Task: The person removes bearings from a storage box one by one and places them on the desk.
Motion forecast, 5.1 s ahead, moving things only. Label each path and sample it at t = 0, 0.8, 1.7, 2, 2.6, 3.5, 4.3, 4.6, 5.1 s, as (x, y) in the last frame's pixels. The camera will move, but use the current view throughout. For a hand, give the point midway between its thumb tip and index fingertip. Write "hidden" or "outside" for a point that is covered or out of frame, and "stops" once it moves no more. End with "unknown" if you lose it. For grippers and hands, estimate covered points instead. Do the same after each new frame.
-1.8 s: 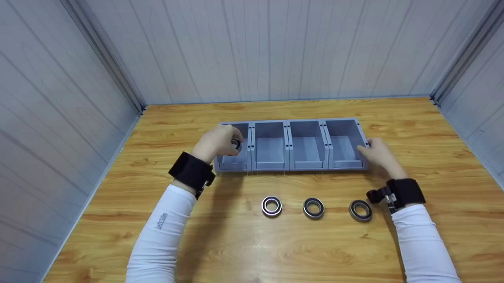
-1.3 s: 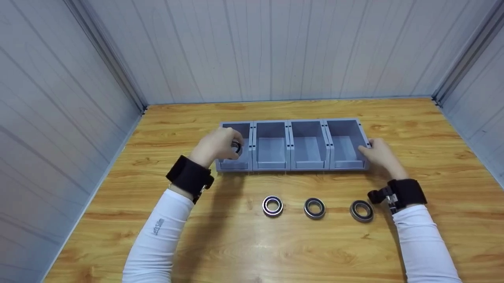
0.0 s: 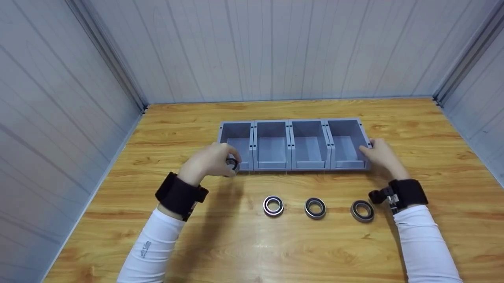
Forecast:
metal ball bearing with black seal: (232, 164) (230, 175) (230, 187) (231, 192) (231, 199) (231, 203) stops
left hand: (233, 167) (232, 180) (234, 192) (233, 197) (234, 203) (234, 207) (232, 208) stops

